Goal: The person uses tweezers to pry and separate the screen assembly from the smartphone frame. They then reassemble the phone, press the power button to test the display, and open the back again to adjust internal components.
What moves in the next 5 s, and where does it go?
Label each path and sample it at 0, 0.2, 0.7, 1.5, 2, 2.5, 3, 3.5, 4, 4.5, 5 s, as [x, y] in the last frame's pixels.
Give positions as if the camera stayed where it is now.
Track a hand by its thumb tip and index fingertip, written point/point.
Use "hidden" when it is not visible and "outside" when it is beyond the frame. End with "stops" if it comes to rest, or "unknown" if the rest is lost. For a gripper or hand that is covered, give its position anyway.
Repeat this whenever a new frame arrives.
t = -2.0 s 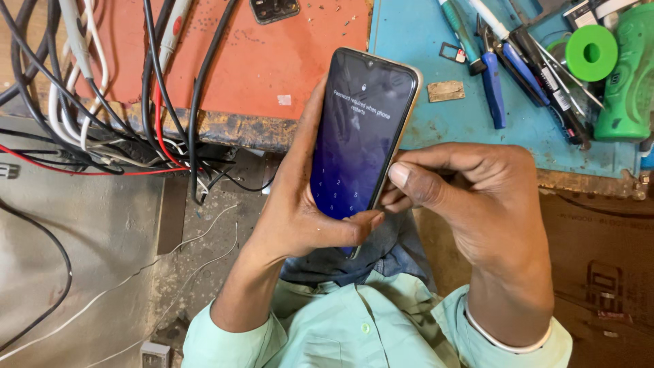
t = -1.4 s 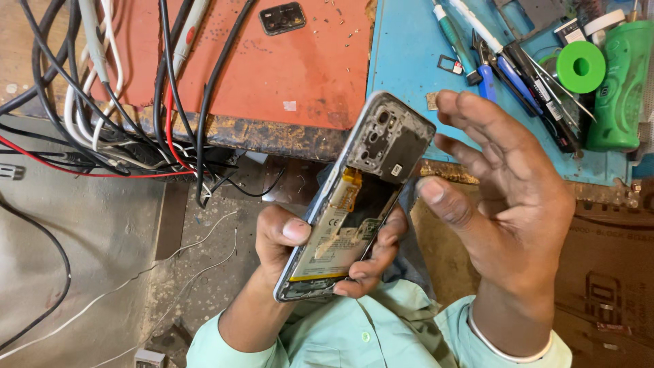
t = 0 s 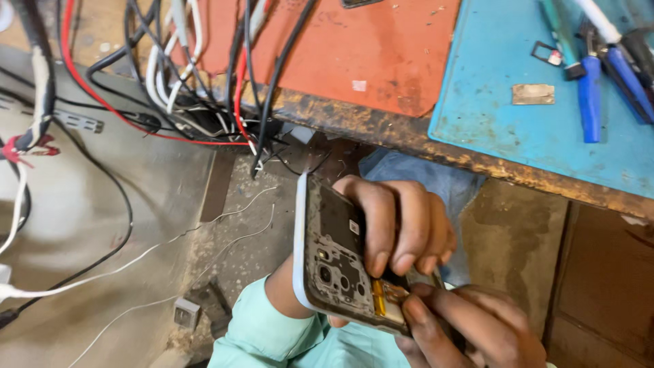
smartphone with blue screen: [370, 271] [364, 276] [392, 230] [506, 27] outside outside outside outside outside outside outside
silver phone frame: [363, 268] [356, 273] [405, 223] hidden hidden hidden hidden hidden hidden hidden hidden
left hand: [335, 327]/[366, 265] [336, 342]/[362, 281] [401, 263]/[401, 244] outside outside outside outside outside outside outside outside
right hand: [396, 319]/[410, 302] [405, 333]/[419, 312] [466, 287]/[467, 262] [615, 24]/[605, 13] outside outside outside outside outside outside outside

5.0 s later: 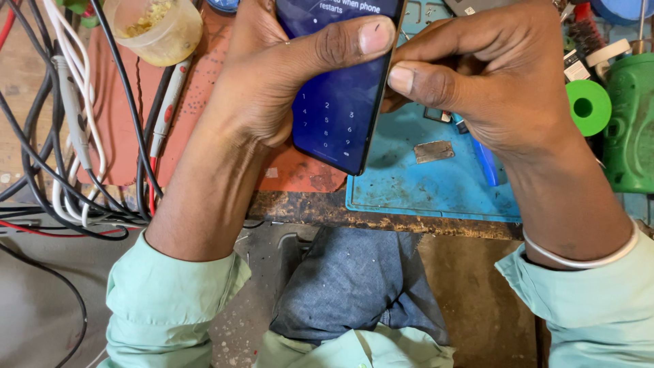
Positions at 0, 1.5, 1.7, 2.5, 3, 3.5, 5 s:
smartphone with blue screen: [337, 63] [310, 17] [304, 17] [367, 242] [392, 264] [383, 278] [363, 314]
silver phone frame: hidden hidden hidden [372, 232] [399, 253] [391, 264] [400, 301]
left hand: [377, 36]/[358, 12] outside outside [339, 149]/[430, 218] [316, 245]/[377, 279] [316, 236]/[413, 255] [341, 329]/[350, 287]
right hand: [401, 79]/[401, 72] [369, 76]/[379, 40] [350, 86]/[374, 35] [424, 170]/[428, 92] [428, 212]/[446, 136] [406, 225]/[422, 158] [416, 345]/[405, 317]

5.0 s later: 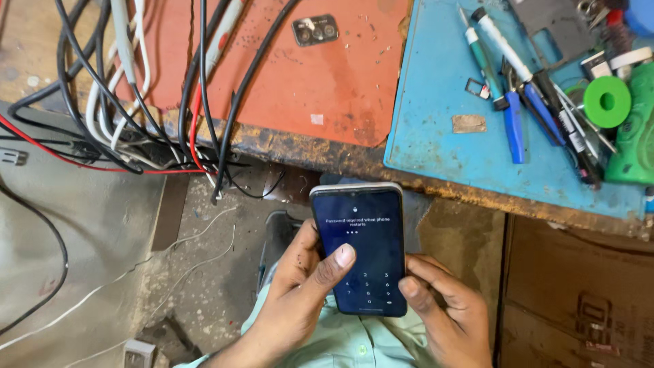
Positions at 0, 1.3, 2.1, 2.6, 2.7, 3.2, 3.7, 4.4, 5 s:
smartphone with blue screen: [361, 250] [329, 299] [357, 249] [343, 283] [341, 283] [344, 268] [340, 303] stops
silver phone frame: [401, 240] [356, 279] [384, 233] [345, 277] [344, 279] [362, 253] [369, 301] stops
left hand: [345, 249]/[354, 219] [354, 285]/[347, 270] [382, 242]/[368, 232] [386, 295]/[359, 265] [385, 296]/[358, 266] [360, 261]/[346, 250] [365, 286]/[363, 272] [366, 279]/[364, 264] [367, 277]/[362, 265]
right hand: [408, 287]/[398, 265] [367, 307]/[370, 291] [390, 271]/[406, 259] [394, 298]/[411, 286] [396, 298]/[411, 288] [390, 285]/[393, 266] [383, 310]/[376, 298] [382, 296]/[373, 291] [380, 296]/[371, 291]

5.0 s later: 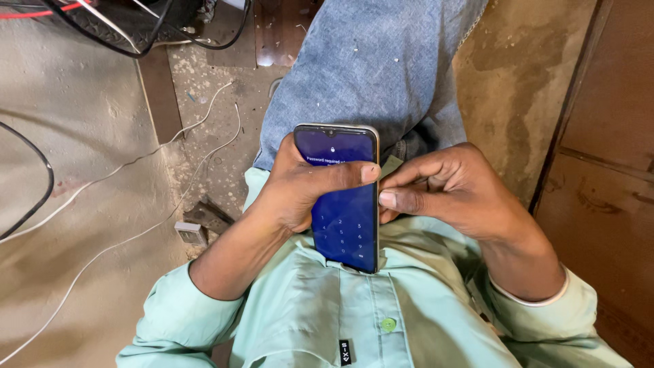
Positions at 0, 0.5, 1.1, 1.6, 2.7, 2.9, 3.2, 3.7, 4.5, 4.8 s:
smartphone with blue screen: [340, 202] [338, 202] [337, 202] [338, 203] [304, 176] [307, 180] [307, 184] [306, 184] [316, 195] [320, 200]
silver phone frame: [378, 196] [376, 196] [374, 197] [375, 198] [334, 168] [339, 172] [337, 177] [336, 177] [351, 182] [355, 182]
left hand: [369, 171]/[364, 156] [365, 173]/[364, 154] [363, 173]/[358, 156] [363, 176]/[361, 158] [305, 139]/[296, 119] [315, 148]/[307, 129] [310, 151]/[303, 130] [310, 148]/[302, 127] [339, 175]/[329, 148] [348, 191]/[343, 165]
right hand: [394, 196]/[381, 191] [392, 201]/[381, 192] [390, 199]/[379, 192] [390, 202]/[377, 196] [378, 237]/[371, 211] [377, 240]/[370, 215] [378, 243]/[372, 218] [375, 242]/[370, 219] [355, 213]/[371, 161] [358, 205]/[381, 135]

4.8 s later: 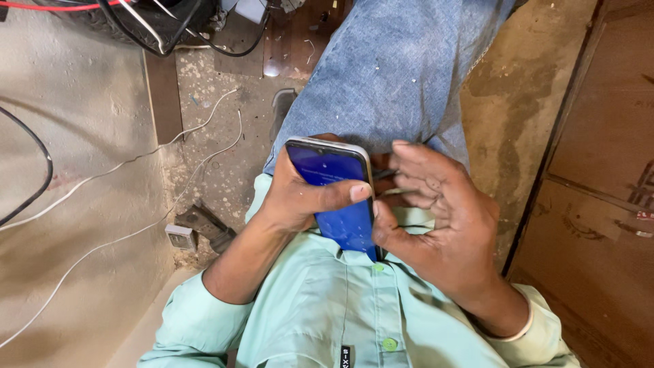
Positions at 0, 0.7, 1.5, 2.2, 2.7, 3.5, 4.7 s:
smartphone with blue screen: [336, 201] [371, 205] [338, 183] [325, 172] [323, 175] [331, 193] [248, 202]
silver phone frame: [371, 186] [400, 167] [362, 171] [350, 163] [349, 162] [345, 159] outside
left hand: [363, 195]/[358, 170] [412, 224]/[348, 139] [353, 180]/[320, 89] [335, 141]/[286, 91] [320, 140]/[287, 84] [334, 184]/[310, 107] [154, 181]/[200, 99]
right hand: [373, 208]/[402, 144] [423, 194]/[429, 160] [367, 227]/[382, 190] [381, 249]/[391, 193] [383, 240]/[393, 189] [355, 185]/[362, 156] [642, 29]/outside

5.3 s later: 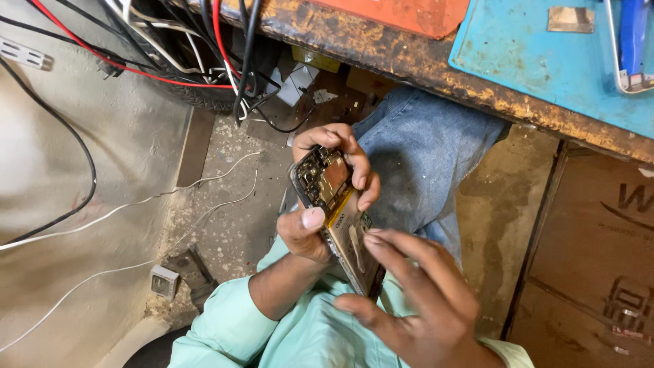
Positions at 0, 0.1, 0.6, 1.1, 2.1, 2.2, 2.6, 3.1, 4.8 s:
smartphone with blue screen: [340, 217] [344, 220] [381, 217] [378, 223] [381, 238] [381, 239] [378, 240] [377, 207] [406, 97]
left hand: [312, 216]/[328, 149] [327, 219]/[326, 143] [389, 204]/[393, 186] [392, 214]/[391, 195] [399, 233]/[402, 203] [400, 234]/[402, 203] [397, 233]/[398, 202] [392, 191]/[386, 167] [416, 71]/[404, 56]
right hand: [347, 297]/[381, 241] [341, 279]/[370, 239] [404, 255]/[419, 232] [401, 266]/[412, 239] [425, 262]/[415, 252] [425, 262]/[415, 253] [421, 260]/[412, 252] [453, 218]/[455, 200] outside

